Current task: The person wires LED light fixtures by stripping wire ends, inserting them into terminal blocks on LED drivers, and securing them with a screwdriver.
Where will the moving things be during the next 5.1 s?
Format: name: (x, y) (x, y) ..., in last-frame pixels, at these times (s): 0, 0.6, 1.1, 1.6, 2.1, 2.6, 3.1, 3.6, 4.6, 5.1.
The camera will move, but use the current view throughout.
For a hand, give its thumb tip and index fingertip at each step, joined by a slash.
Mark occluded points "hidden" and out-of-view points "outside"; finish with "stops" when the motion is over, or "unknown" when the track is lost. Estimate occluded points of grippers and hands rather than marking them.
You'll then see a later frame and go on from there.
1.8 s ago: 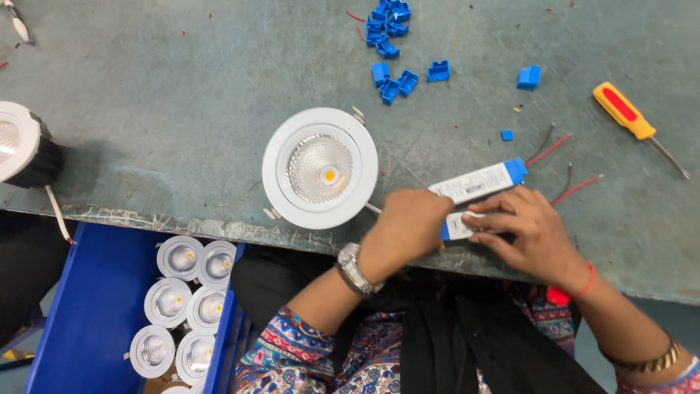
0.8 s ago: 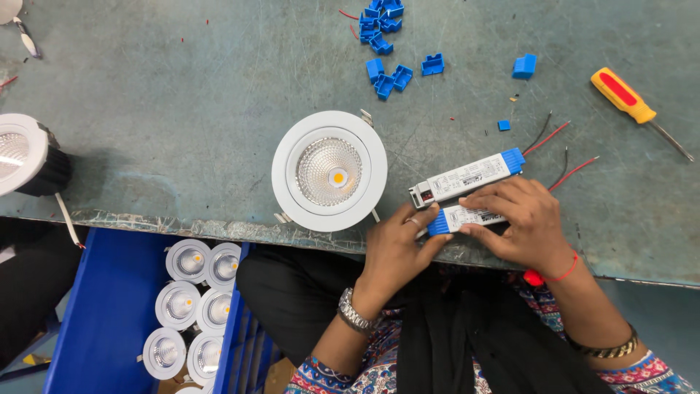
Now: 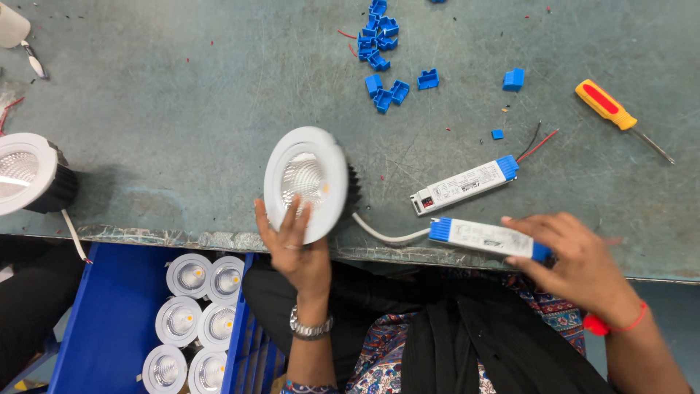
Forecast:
white round downlight with black heatsink: (310, 185) (167, 97) (268, 85) stops
white LED driver with two blue ends: (489, 239) (295, 203) (266, 43) (276, 35) (287, 28) (287, 28) hidden hidden hidden hidden
white round downlight with black heatsink: (28, 174) (28, 174) (6, 192) (7, 199) (199, 207) (318, 172) (296, 178) (307, 187) stops
white LED driver with one blue end: (465, 185) (465, 185) (465, 185) (465, 185) (465, 185) (465, 185) (465, 185) (465, 185) (449, 200) (461, 213)
left hand: (322, 220)/(309, 202) (198, 117)/(166, 102) (78, 200)/(6, 191) (72, 212)/(41, 196) (242, 221)/(214, 206) (310, 148)/(269, 127) (317, 170)/(282, 143) (437, 235)/(445, 219) (428, 219)/(428, 208) (427, 228)/(434, 230)
right hand: (510, 258)/(503, 220) (309, 223)/(287, 212) (268, 67)/(262, 59) unknown

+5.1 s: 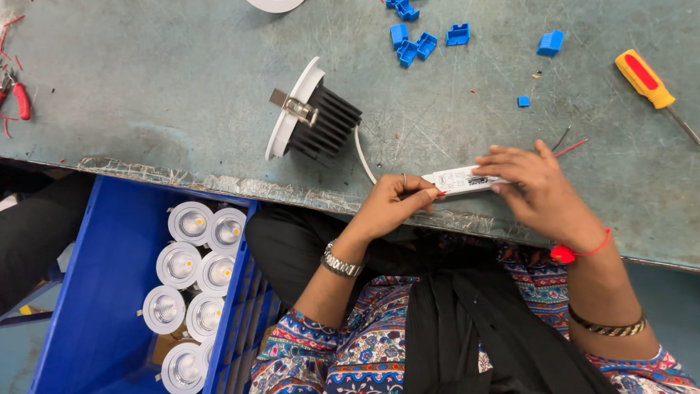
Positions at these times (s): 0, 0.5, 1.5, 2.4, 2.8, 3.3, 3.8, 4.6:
yellow and red screwdriver: (652, 89) (639, 83) (544, 147) (439, 113) (355, 89) (335, 94) (361, 101) (470, 114)
left hand: (432, 192)/(440, 195) (420, 197)/(418, 193) (411, 188)/(410, 189) (414, 192)/(408, 192) (416, 196)/(409, 193) (416, 198)/(410, 195) (419, 198)/(413, 195) (418, 198)/(417, 193)
right hand: (501, 189)/(481, 172) (630, 112)/(651, 74) (531, 186)/(592, 147) (470, 175)/(548, 132) (447, 187)/(488, 143) (445, 189)/(479, 147) (450, 183)/(489, 145) (480, 121)/(530, 83)

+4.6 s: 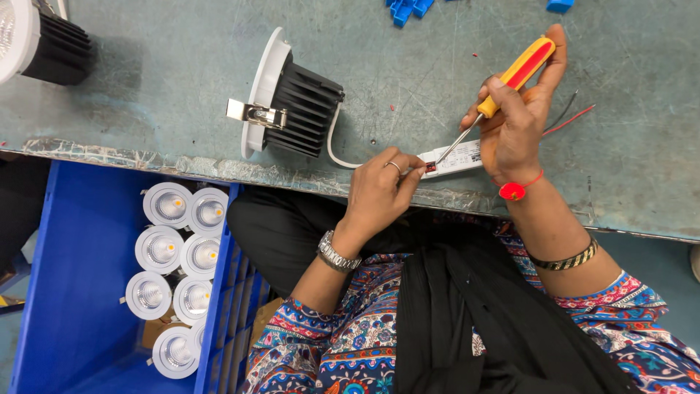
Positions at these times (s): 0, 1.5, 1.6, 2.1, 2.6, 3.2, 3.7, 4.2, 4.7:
yellow and red screwdriver: (507, 88) (509, 86) (513, 84) (516, 83) (516, 93) (517, 98) (543, 103) (502, 161) (489, 163)
left hand: (420, 172)/(420, 166) (422, 167)/(417, 172) (423, 165)/(417, 169) (433, 179)/(429, 177) (428, 184)/(421, 179) (425, 185)/(420, 179) stops
right hand: (493, 83)/(554, 36) (494, 89)/(558, 46) (497, 88)/(560, 47) (500, 88)/(566, 49) (500, 88)/(576, 42) (500, 94)/(577, 45) (520, 117)/(617, 60) (466, 172)/(530, 134) (459, 176)/(505, 142)

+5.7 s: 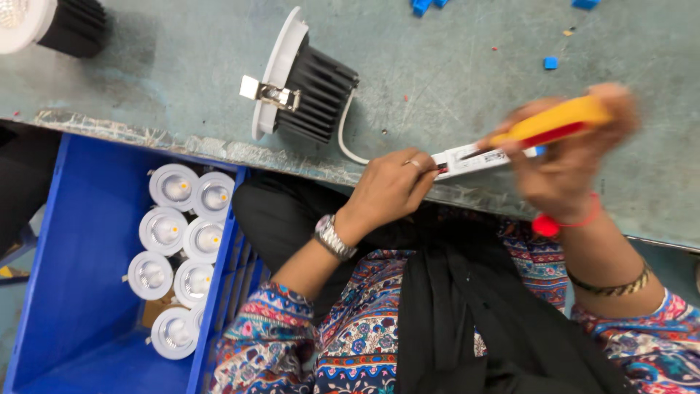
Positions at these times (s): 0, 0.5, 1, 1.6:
white LED driver with one blue end: (487, 156) (509, 134) (509, 126) (514, 112)
yellow and red screwdriver: (540, 127) (610, 86) (688, 40) (688, 40)
blue plastic end cap: hidden hidden outside (497, 97)
left hand: (435, 178)/(428, 170) (459, 155)/(452, 126) (462, 149)/(455, 121) (458, 131)/(452, 123)

